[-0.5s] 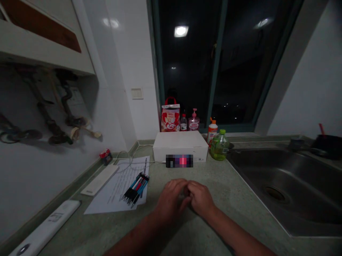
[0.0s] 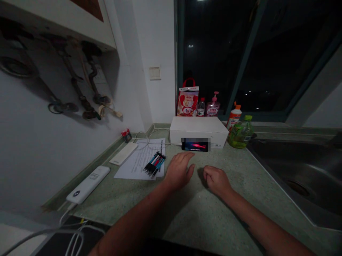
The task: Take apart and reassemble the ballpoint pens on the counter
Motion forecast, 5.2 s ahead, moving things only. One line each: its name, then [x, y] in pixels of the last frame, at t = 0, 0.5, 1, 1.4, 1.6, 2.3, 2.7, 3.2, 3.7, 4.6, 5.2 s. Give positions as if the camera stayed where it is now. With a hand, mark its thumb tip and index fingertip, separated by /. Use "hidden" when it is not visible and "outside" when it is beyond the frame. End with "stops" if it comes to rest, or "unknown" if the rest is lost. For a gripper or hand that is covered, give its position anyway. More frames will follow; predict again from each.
blue ballpoint pen (barrel): [159, 166] [161, 162] [163, 159] [168, 161] [180, 162] [197, 164] stops
left hand: [191, 164]/[194, 155] [163, 158]/[157, 150] [161, 162]/[159, 162] [164, 165]/[164, 164] [175, 165]/[177, 163] [186, 163]/[190, 161] [187, 164]/[190, 164] [187, 164]/[189, 165] [187, 163]/[189, 164] [188, 164]/[189, 164] [190, 167]/[193, 164]
right hand: [208, 176]/[206, 181] [189, 169]/[183, 163] [191, 172]/[186, 165] [194, 171]/[188, 163] [193, 167]/[187, 160] [201, 166]/[197, 166] [201, 166]/[197, 166] [200, 165]/[196, 165] [199, 166]/[197, 166] stops

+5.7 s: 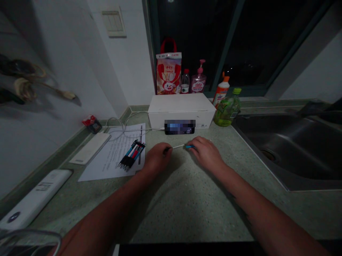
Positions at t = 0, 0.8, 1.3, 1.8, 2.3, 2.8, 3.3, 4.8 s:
blue ballpoint pen (barrel): [189, 146] [185, 148] [182, 149] [179, 151] [177, 151] [180, 151] stops
black pen grip section: [167, 149] [175, 165] [175, 165] [175, 165] [175, 165] [175, 158] stops
thin pen ink refill: [178, 146] [184, 163] [184, 163] [184, 163] [184, 163] [184, 158] [183, 154] [180, 156]
left hand: [170, 150]/[171, 151] [175, 156]/[179, 153] [174, 155]/[176, 154] [173, 155]/[174, 154] [178, 166]/[176, 165] [176, 160]/[177, 159] [173, 156]/[174, 155] [177, 158]/[179, 154]
right hand: [190, 148]/[187, 147] [180, 153]/[175, 154] [183, 150]/[180, 149] [183, 152]/[180, 152] [183, 154]/[182, 155] [184, 159]/[182, 160] [189, 154]/[187, 155] [184, 157]/[181, 158]

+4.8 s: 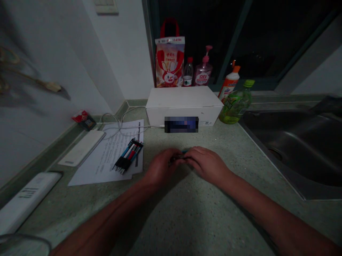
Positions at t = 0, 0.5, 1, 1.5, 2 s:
black pen grip section: [175, 159] [174, 157] [190, 155] stops
right hand: [186, 160]/[184, 160] [191, 154]/[188, 160] [188, 157]/[186, 157] [187, 158]/[183, 159] [185, 160]/[182, 157]

